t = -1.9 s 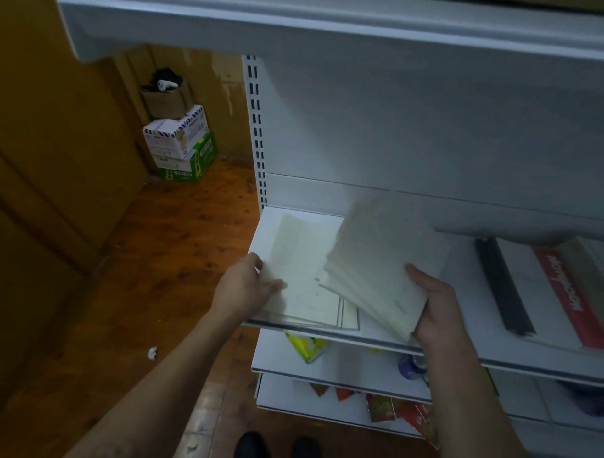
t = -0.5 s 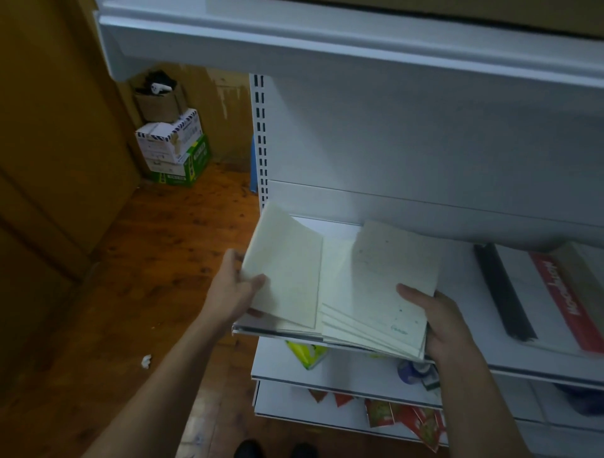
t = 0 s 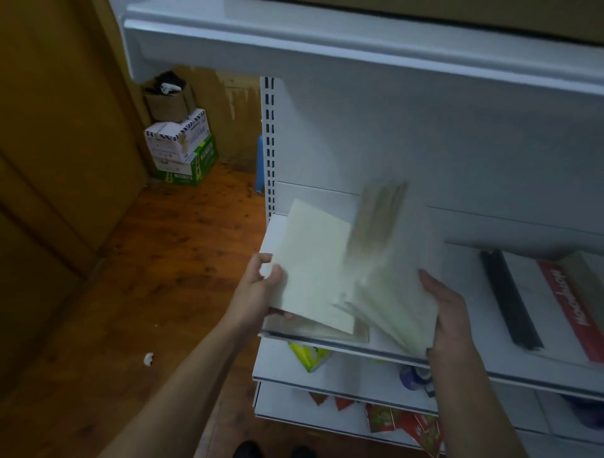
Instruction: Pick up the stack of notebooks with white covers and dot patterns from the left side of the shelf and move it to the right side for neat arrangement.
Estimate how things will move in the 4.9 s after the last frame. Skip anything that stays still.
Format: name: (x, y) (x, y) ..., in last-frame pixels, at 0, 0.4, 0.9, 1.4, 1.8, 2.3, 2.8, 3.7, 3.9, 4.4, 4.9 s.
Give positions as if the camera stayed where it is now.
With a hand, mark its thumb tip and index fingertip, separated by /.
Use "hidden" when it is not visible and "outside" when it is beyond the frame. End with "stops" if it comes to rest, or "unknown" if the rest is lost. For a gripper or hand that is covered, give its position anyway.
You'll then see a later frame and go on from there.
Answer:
stack of cream dotted notebooks: (394, 269) (386, 279) (414, 289) (405, 278) (398, 267) (419, 287) (407, 290) (407, 281) (408, 282) (411, 257) (375, 260)
cream dotted notebook: (314, 264) (327, 264) hidden hidden hidden hidden hidden hidden hidden hidden hidden
cream dotted notebook: hidden (302, 247) (320, 284) (304, 260) (345, 241) hidden hidden hidden hidden hidden hidden
cream dotted notebook: hidden hidden hidden (352, 322) (352, 322) (335, 287) (325, 278) (358, 270) (385, 274) hidden hidden
left hand: (281, 263)/(283, 262) (320, 266)/(327, 260) (314, 304)/(279, 279) (280, 264)/(278, 252) (340, 247)/(352, 246) (317, 297)/(280, 271) (304, 303)/(282, 274) (329, 264)/(337, 262) (363, 262)/(355, 258) (388, 286)/(369, 238) (364, 290)/(348, 236)
right hand: (414, 273)/(398, 273) (403, 282)/(389, 275) (427, 289)/(419, 288) (426, 279)/(415, 275) (418, 274)/(404, 268) (443, 290)/(432, 291) (426, 288)/(414, 282) (432, 286)/(411, 276) (430, 290)/(409, 279) (426, 277)/(423, 244) (383, 289)/(391, 265)

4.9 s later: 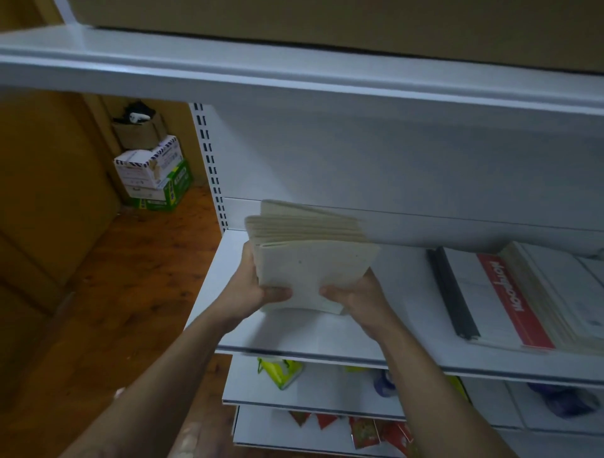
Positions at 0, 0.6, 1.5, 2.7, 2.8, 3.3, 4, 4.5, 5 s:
stack of cream dotted notebooks: (310, 264) (307, 258) (328, 264) (484, 317) (510, 319) outside (541, 269) outside outside
white notebook with dark spine: (568, 288) (568, 288) (568, 288) (568, 288) (568, 288) (568, 288) (551, 288) (531, 281) (571, 275)
left hand: (295, 294)/(283, 243) (301, 272)/(278, 236) (294, 230)/(304, 256) (454, 292)/(443, 305) (486, 295)/(469, 304) (595, 296)/(569, 299) (501, 251)/(508, 253) (566, 249)/(575, 256) outside
right hand: (320, 292)/(328, 268) (315, 270)/(330, 244) (344, 249)/(345, 252) (522, 324)/(507, 326) (554, 330)/(531, 326) outside (576, 305)/(586, 312) (578, 302)/(591, 298) outside

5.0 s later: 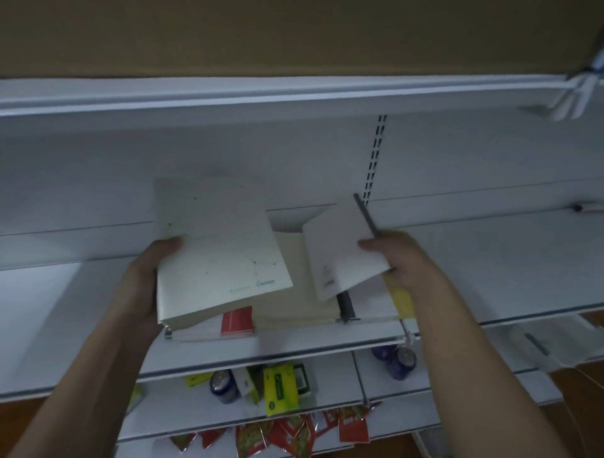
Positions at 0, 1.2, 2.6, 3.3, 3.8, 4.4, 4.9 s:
stack of cream dotted notebooks: (217, 246) (301, 241) (297, 263) (292, 266) (299, 264) stops
stack of red-striped notebooks: (212, 326) (212, 326) (212, 326) (212, 326) (215, 288) (163, 293) (55, 310)
left hand: (183, 240)/(201, 241) (280, 229)/(279, 241) (271, 244)/(265, 248) (215, 258)/(199, 256) (197, 284)/(191, 292) (135, 294)/(138, 298) (12, 318)/(27, 316)
right hand: (357, 248)/(357, 243) (309, 240)/(312, 240) (306, 256)/(307, 246) (294, 262)/(308, 233) (191, 339)/(203, 299) (167, 308)/(187, 295) (34, 330)/(66, 311)

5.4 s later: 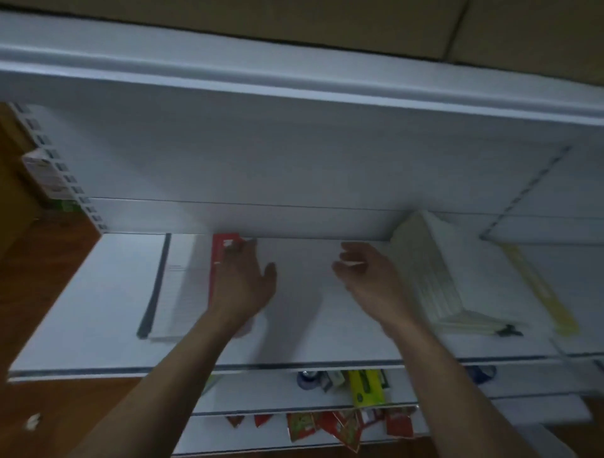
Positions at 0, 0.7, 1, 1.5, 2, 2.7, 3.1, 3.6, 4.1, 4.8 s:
stack of cream dotted notebooks: (467, 272) (460, 273) (456, 274) (450, 272) (452, 272) (348, 264) (298, 266) (301, 265) (285, 265) (285, 265)
stack of yellow-striped notebooks: (533, 288) (533, 288) (533, 288) (533, 288) (533, 288) (533, 288) (533, 288) (533, 288) (533, 288) (521, 291)
short pile of cream notebooks: (462, 328) (457, 329) (456, 329) (453, 329) (456, 329) (350, 324) (302, 326) (300, 324) (284, 326) (284, 326)
left hand: (272, 263)/(252, 245) (478, 281)/(442, 284) (467, 285)/(446, 289) (469, 280)/(446, 282) (461, 274)/(450, 276) (345, 250)/(350, 265) (286, 246)/(294, 261) (289, 249)/(294, 265) (415, 256)/(380, 231) (523, 284)/(512, 289)
right hand: (333, 265)/(338, 249) (489, 288)/(491, 290) (494, 285)/(486, 281) (476, 286)/(490, 273) (483, 287)/(463, 285) (366, 271)/(376, 269) (313, 276)/(315, 278) (313, 269)/(318, 278) (435, 249)/(440, 244) (525, 294)/(532, 295)

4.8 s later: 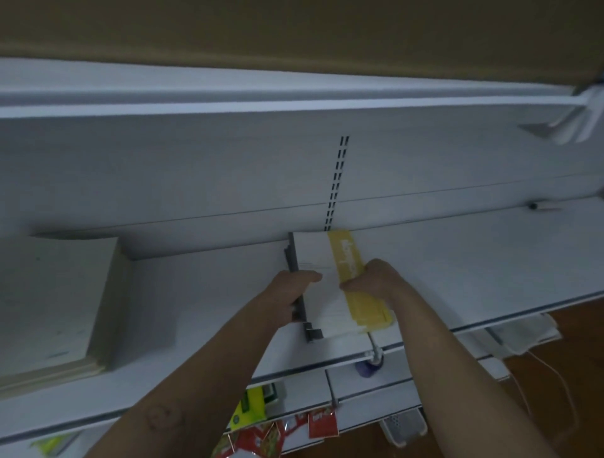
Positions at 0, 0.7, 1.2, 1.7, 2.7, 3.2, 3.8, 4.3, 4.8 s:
stack of yellow-striped notebooks: (335, 283) (289, 253) (267, 263) (220, 272) (221, 275) (210, 290) (202, 292) (201, 292) (195, 289)
left hand: (323, 279)/(318, 285) (246, 279)/(248, 260) (239, 277)/(216, 256) (196, 289)/(164, 263) (192, 290)/(166, 266) (174, 298)/(170, 305) (175, 310)/(141, 298) (171, 345)/(151, 323) (177, 346)/(146, 323)
right hand: (335, 287)/(353, 284) (291, 276)/(299, 245) (274, 272)/(287, 246) (227, 281)/(239, 247) (231, 288)/(240, 269) (227, 283)/(235, 288) (197, 309)/(234, 279) (216, 343)/(228, 272) (216, 333)/(222, 272)

